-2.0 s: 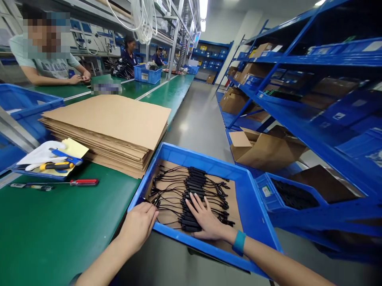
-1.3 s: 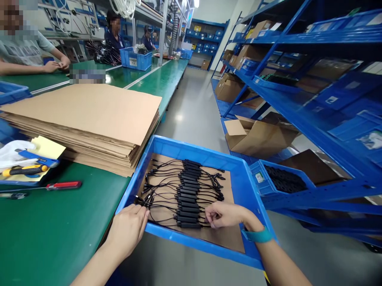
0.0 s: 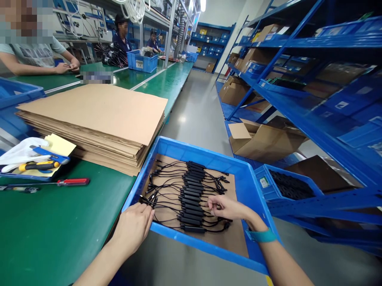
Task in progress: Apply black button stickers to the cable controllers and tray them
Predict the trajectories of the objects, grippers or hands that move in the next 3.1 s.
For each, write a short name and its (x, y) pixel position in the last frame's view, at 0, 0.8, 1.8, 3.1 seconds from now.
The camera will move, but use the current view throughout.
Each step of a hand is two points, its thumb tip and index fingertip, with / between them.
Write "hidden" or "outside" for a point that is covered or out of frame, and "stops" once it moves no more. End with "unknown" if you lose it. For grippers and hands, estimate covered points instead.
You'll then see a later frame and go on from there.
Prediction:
brown cardboard sheet: (98, 110) (98, 110) (98, 110) (106, 108)
bunch of black cable controllers: (192, 211) (191, 211) (190, 207) (184, 210)
left hand: (153, 210)/(148, 220) (152, 209)/(148, 220) (151, 209)/(149, 217) (91, 183)/(110, 173)
right hand: (214, 214)/(212, 210) (209, 201)/(212, 199) (211, 193)/(206, 191) (139, 126)/(144, 121)

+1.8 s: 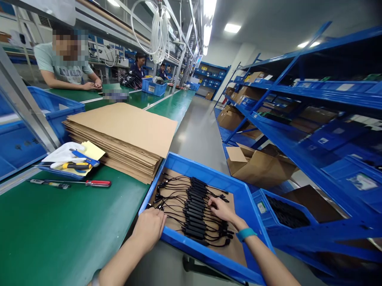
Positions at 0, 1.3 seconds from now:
brown cardboard sheet: (125, 126) (138, 125)
bunch of black cable controllers: (195, 218) (199, 211)
left hand: (164, 215)/(161, 223) (130, 181)/(137, 176)
right hand: (214, 209)/(209, 206) (169, 142)/(169, 139)

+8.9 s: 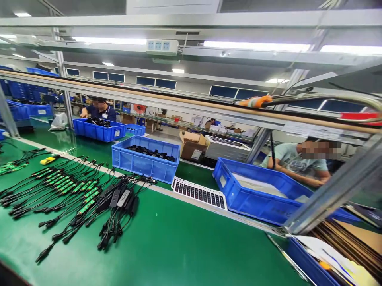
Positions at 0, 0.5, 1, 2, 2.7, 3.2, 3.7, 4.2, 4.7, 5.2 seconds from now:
white sheet of button stickers: (199, 193) (197, 191) (202, 189) (197, 246) (196, 246) (193, 239) (190, 237) (188, 237) (189, 236) (194, 236)

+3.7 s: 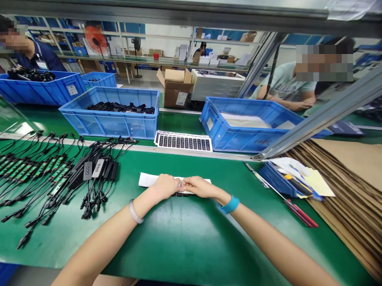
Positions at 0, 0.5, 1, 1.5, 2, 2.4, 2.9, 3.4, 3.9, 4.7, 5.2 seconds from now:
white sheet of button stickers: (176, 184) (174, 184) (175, 183) (179, 183) (179, 181) (178, 181) (182, 180) (178, 179) (181, 173) (163, 160) (161, 160)
black button sticker: hidden hidden hidden hidden hidden hidden hidden hidden hidden (217, 164) (185, 170)
left hand: (184, 189)/(175, 185) (181, 189)/(174, 185) (180, 188)/(173, 186) (175, 186)/(170, 187) (173, 183)/(172, 183) (185, 186)/(180, 183) (162, 186)/(162, 183) (148, 182)/(149, 180) (147, 178)/(148, 165) (130, 168)/(128, 156) (115, 172)/(113, 169)
right hand: (185, 188)/(184, 192) (194, 187)/(194, 191) (206, 190)/(204, 192) (207, 184)/(205, 187) (206, 179)/(202, 183) (201, 180)/(201, 184) (203, 179)/(204, 182) (202, 179)/(204, 183) (213, 171)/(215, 169) (224, 164)/(226, 164) (191, 166)/(192, 165)

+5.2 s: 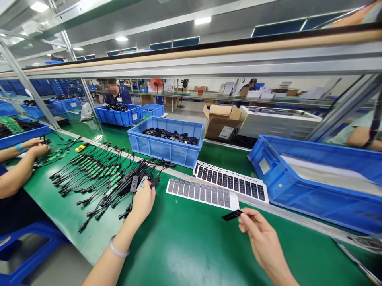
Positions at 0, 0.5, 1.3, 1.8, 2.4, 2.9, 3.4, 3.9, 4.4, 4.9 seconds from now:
white sheet of button stickers: (202, 193) (201, 191) (222, 207) (235, 209) stops
black cable controller: (153, 184) (151, 178) (157, 174) (176, 198) (181, 203) stops
black button sticker: (232, 215) (236, 206) (242, 192) (189, 190) (180, 197) stops
left hand: (156, 190)/(154, 187) (151, 182)/(153, 181) (166, 178)/(164, 169) (182, 201)/(180, 192) (187, 205)/(186, 192) (187, 205)/(187, 192) (187, 204)/(187, 192) (187, 201)/(186, 192) (186, 202)/(187, 195) (188, 203)/(189, 205)
right hand: (241, 213)/(241, 212) (206, 200)/(207, 182) (245, 210)/(244, 196) (189, 181)/(191, 183) (180, 190)/(183, 190) (180, 190)/(182, 190) (180, 190)/(182, 190) (180, 191)/(182, 190) (180, 193)/(182, 189) (176, 198)/(175, 189)

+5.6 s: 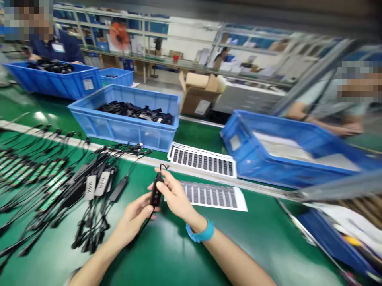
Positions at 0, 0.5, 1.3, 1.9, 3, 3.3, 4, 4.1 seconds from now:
white sheet of button stickers: (212, 195) (204, 197) (190, 196) (186, 193) stops
black cable controller: (157, 191) (273, 194) (263, 211) stops
black cable controller: (119, 190) (119, 190) (119, 190) (123, 186) (143, 195) stops
black button sticker: (157, 191) (277, 197) (266, 204) (259, 210) stops
black button sticker: (233, 198) (233, 198) (225, 193) (176, 187) (144, 195) stops
left hand: (157, 206)/(160, 195) (169, 226)/(178, 204) (160, 226)/(163, 205) (117, 190)/(123, 190) (150, 208)/(150, 190) stops
right hand: (160, 181)/(157, 168) (270, 197)/(262, 185) (232, 187)/(230, 187) (184, 181)/(186, 179) (140, 186)/(144, 183) stops

